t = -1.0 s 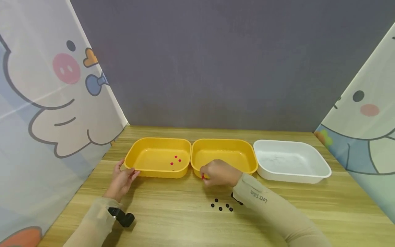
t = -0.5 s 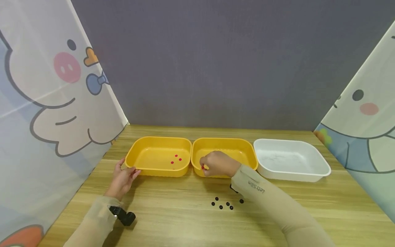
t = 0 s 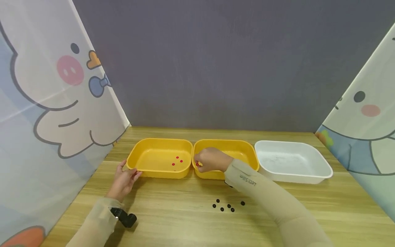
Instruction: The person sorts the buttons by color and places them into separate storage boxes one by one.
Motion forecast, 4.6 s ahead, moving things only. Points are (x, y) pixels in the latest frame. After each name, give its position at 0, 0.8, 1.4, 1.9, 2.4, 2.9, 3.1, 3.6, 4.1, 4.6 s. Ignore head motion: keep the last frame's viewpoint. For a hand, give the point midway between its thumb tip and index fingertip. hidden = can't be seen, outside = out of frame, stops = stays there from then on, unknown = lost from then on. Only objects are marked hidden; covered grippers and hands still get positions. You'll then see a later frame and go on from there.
small red button: (197, 163) (189, 158) (183, 156) (182, 152) (176, 149) (171, 149) (168, 149) (165, 149) (170, 160) (170, 160)
right hand: (199, 168) (188, 163) (183, 162) (182, 158) (177, 153) (172, 152) (169, 153) (166, 153) (168, 149) (185, 154)

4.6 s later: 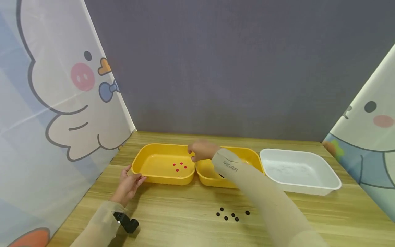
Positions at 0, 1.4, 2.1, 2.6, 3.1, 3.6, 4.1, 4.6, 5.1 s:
small black button: (236, 220) (236, 220) (236, 220) (236, 220) (234, 219) (234, 218) (233, 209) (232, 193) (232, 185)
right hand: (189, 159) (233, 200) (239, 220) (238, 224) (236, 225) (238, 225) (235, 216) (233, 198) (233, 189)

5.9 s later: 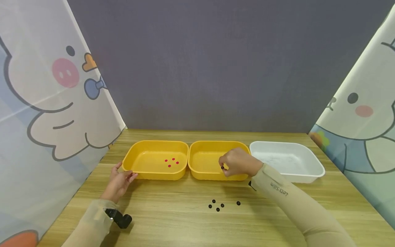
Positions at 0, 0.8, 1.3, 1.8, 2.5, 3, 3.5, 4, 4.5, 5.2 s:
small black button: (222, 167) (220, 162) (220, 159) (220, 156) (221, 152) (221, 147) (221, 146) (221, 147) (220, 151) (218, 162)
right hand: (224, 172) (222, 166) (222, 162) (222, 160) (223, 155) (223, 152) (223, 150) (223, 150) (222, 156) (220, 156)

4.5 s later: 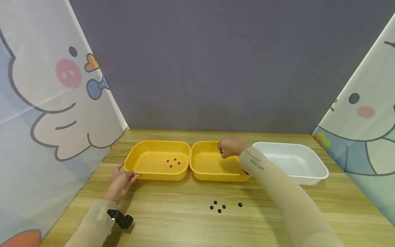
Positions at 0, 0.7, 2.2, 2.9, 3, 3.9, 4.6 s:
small black button: (222, 152) (220, 163) stops
right hand: (224, 156) (221, 157) (234, 181) (229, 204) (228, 207) (227, 212) (216, 212)

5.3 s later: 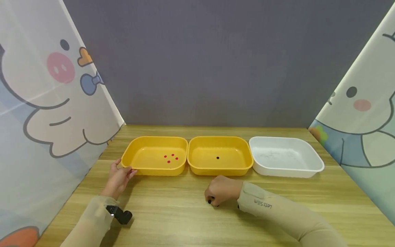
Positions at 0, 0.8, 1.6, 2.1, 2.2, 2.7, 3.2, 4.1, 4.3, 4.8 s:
small black button: (209, 202) (208, 201) (206, 190) (208, 182) (209, 181) (212, 179) (220, 171) (229, 165) (232, 163) (249, 155)
right hand: (212, 207) (212, 204) (208, 196) (209, 186) (209, 185) (214, 182) (221, 175) (233, 167) (237, 166) (253, 159)

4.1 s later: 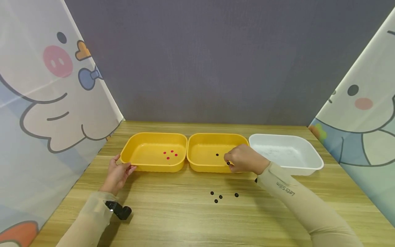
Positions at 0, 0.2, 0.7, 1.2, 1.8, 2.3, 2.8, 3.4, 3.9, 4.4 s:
small black button: (228, 163) (232, 161) (248, 153) (262, 148) (270, 143) (276, 142) (276, 144) (268, 156) stops
right hand: (232, 165) (237, 164) (252, 157) (267, 152) (274, 147) (280, 146) (280, 148) (279, 148) (279, 149) (269, 154)

